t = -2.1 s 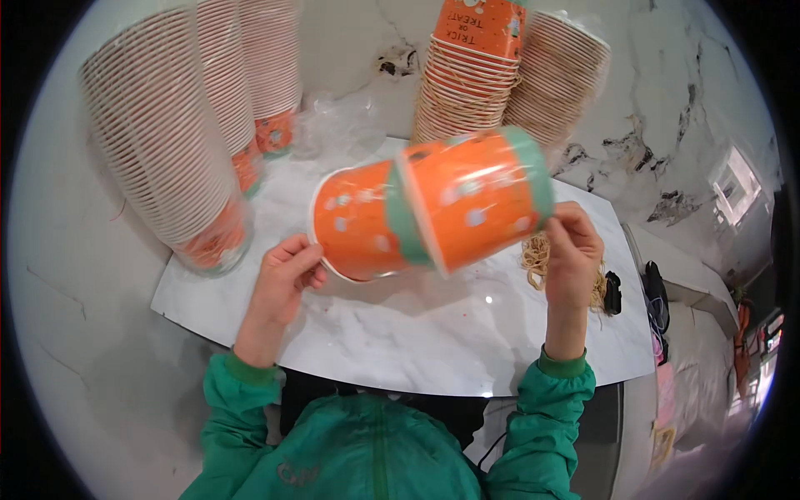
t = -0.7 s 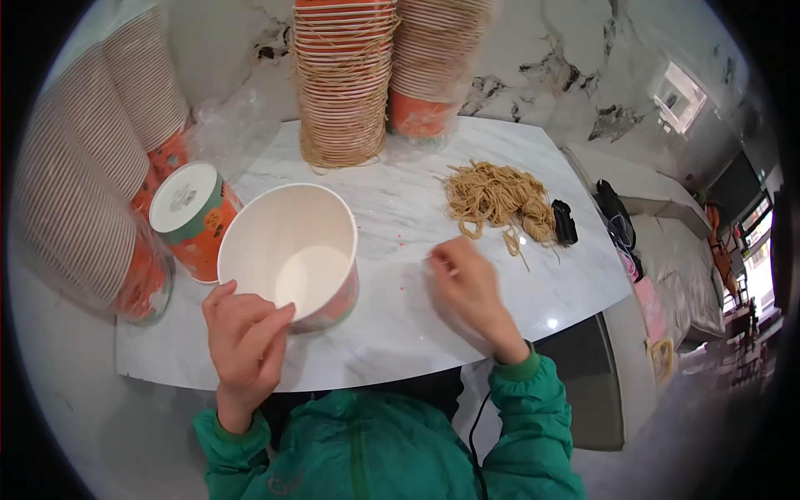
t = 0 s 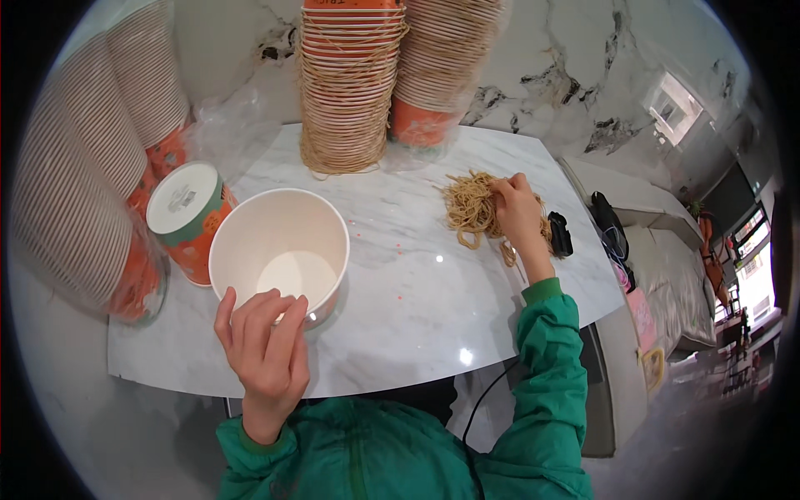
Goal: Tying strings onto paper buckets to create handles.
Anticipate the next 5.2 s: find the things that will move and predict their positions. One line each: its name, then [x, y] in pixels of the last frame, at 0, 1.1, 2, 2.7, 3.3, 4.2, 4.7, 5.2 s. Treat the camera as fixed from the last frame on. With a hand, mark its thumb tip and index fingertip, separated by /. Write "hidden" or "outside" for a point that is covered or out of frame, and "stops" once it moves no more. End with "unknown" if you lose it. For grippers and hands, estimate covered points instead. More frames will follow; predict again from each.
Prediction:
piece of twine: hidden [403, 324] [385, 350] [384, 347] [387, 342] [387, 342] [391, 338] [406, 328]
left hand: [288, 326]/[298, 305] [364, 359]/[367, 352] [322, 379]/[324, 370] [302, 371]/[306, 363] [314, 372]/[326, 385] [310, 376]/[307, 373] [270, 328]/[275, 310] [299, 327]/[306, 310]
right hand: [498, 192]/[494, 187] [417, 321]/[412, 315] [334, 392]/[318, 355] [316, 372]/[312, 355] [340, 369]/[327, 365] [330, 373]/[326, 364] [320, 344]/[326, 343] [327, 319]/[336, 317]

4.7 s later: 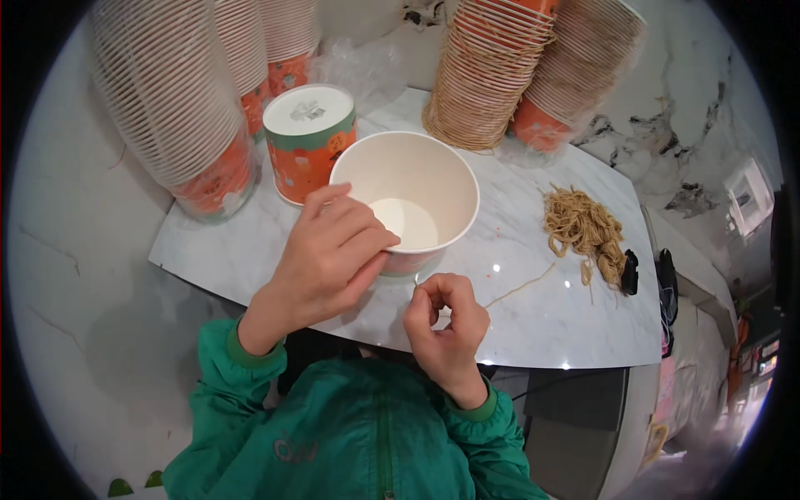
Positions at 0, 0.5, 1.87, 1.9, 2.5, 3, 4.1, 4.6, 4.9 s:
orange paper bucket: [406, 200] [407, 204] [384, 197] stops
piece of twine: [488, 305] [501, 301] [407, 318] [406, 322] [402, 313] [413, 299] [415, 296] [380, 278] [367, 284]
left hand: [373, 258]/[391, 240] [405, 266]/[424, 250] [378, 284]/[389, 278] [375, 292]/[386, 285] [380, 296]/[385, 277] [403, 295]/[404, 286] [399, 294]/[398, 291] [366, 291]/[361, 281] [355, 292]/[354, 283]
right hand: [415, 290]/[424, 290] [430, 269]/[440, 270] [401, 300]/[385, 290] [395, 305]/[381, 292] [403, 301]/[398, 296] [408, 306]/[410, 304] [409, 310]/[415, 300] [386, 285]/[379, 279] [373, 285]/[369, 271]

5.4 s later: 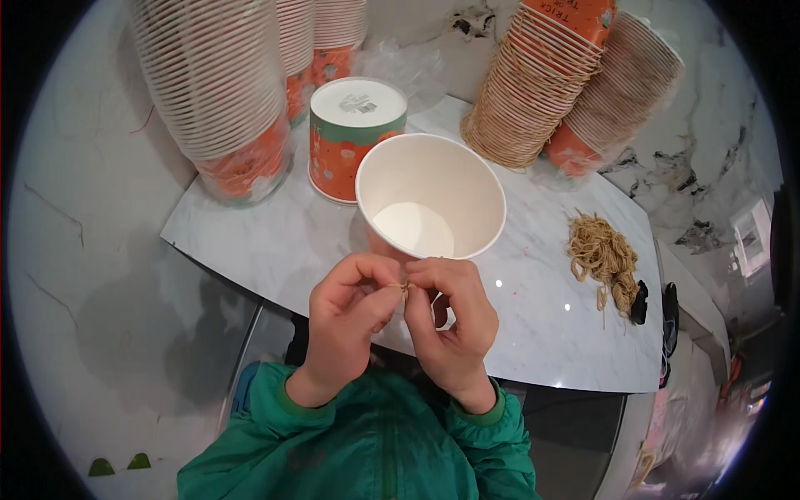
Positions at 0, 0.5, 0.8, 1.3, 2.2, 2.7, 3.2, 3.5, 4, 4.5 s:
piece of twine: [406, 287] [405, 283] [399, 288] [405, 277] [407, 279] [402, 286] [417, 308] [421, 312] [441, 313] [445, 305]
left hand: [389, 289]/[388, 279] [382, 280]/[381, 282] [398, 289]/[392, 279] [384, 283]/[395, 280] [378, 289]/[398, 280] [377, 286]/[390, 281] [404, 321]/[406, 317] [406, 317]/[414, 312] [407, 298]/[416, 294] [441, 290]/[440, 287]
right hand: [417, 284]/[416, 277] [413, 295]/[416, 284] [410, 291]/[412, 281] [415, 285]/[413, 274] [408, 289]/[414, 283] [421, 286]/[425, 274] [422, 320]/[428, 307] [417, 326]/[429, 305] [442, 322]/[436, 313] [441, 317]/[436, 309]

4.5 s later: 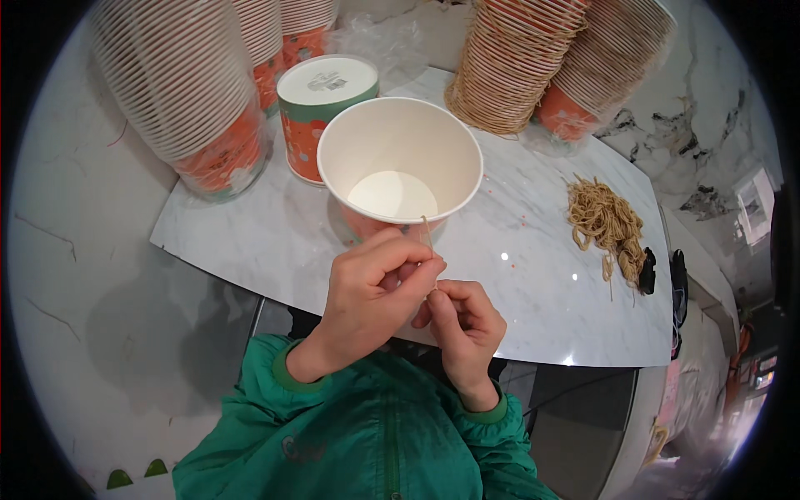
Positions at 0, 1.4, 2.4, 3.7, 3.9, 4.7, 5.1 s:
orange paper bucket: [399, 172] [399, 172] [399, 172] [441, 209] [448, 183] [477, 168] [477, 168]
piece of twine: [435, 284] [424, 285] [436, 299] [510, 211] [516, 224] [538, 235] [535, 222]
left hand: [429, 268]/[428, 264] [384, 245]/[385, 233] [419, 312]/[442, 299] [380, 170]/[399, 152] [422, 129]/[442, 122] [441, 270]/[451, 232] [443, 309]/[452, 306]
right hand: [432, 297]/[427, 288] [427, 303]/[420, 299] [438, 332]/[440, 325] [533, 235]/[535, 230] [513, 250]/[513, 247] [538, 265]/[516, 270] [539, 256]/[517, 257]

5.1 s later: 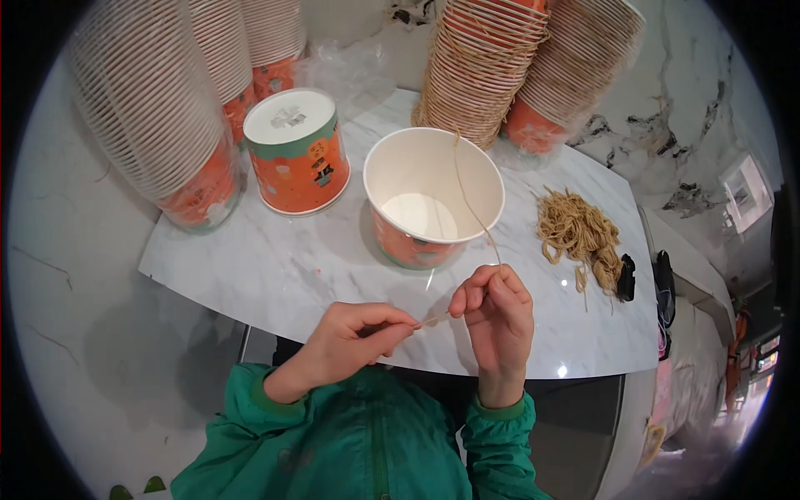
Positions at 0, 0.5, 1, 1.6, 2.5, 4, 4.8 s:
orange paper bucket: [431, 196] [431, 196] [431, 196] [419, 199] [399, 203] [388, 192] [377, 201]
piece of twine: [492, 245] [487, 229] [486, 229] [486, 210] [461, 188] [458, 180] [430, 220]
left hand: [406, 332]/[416, 329] [381, 312]/[384, 308] [388, 309]/[397, 301] [391, 250]/[411, 235] [399, 260]/[422, 241] [413, 226]/[408, 225] [386, 302]/[389, 293]
right hand: [498, 278]/[475, 281] [476, 300]/[490, 267] [415, 321]/[415, 298] [437, 289]/[439, 287] [428, 264]/[432, 259] [426, 265]/[434, 255] [402, 296]/[401, 285]

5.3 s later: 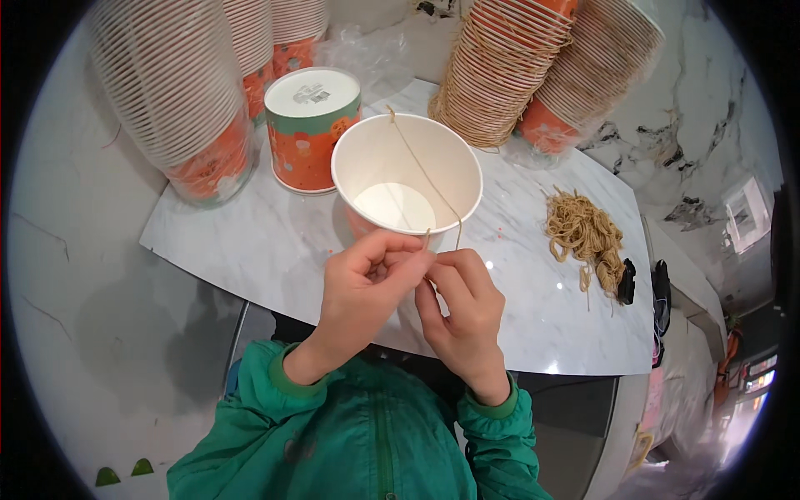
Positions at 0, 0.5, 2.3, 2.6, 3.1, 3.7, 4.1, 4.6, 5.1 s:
piece of twine: [452, 210] [458, 217] [453, 211] [450, 206] [425, 180] [415, 176] [400, 181] [417, 191] [419, 199]
left hand: [419, 255]/[421, 245] [421, 262]/[420, 256] [405, 259]/[406, 263] [402, 258]/[402, 251] [387, 251]/[397, 231] [375, 237]/[382, 219] [380, 242]/[377, 238] [391, 247]/[396, 245] [401, 264]/[405, 257]
right hand: [421, 278]/[424, 269] [448, 280]/[450, 262] [416, 266]/[428, 253] [416, 253]/[429, 240] [414, 236]/[414, 212] [409, 241]/[400, 219] [406, 244]/[402, 226] [421, 260]/[423, 242] [420, 261]/[420, 253]

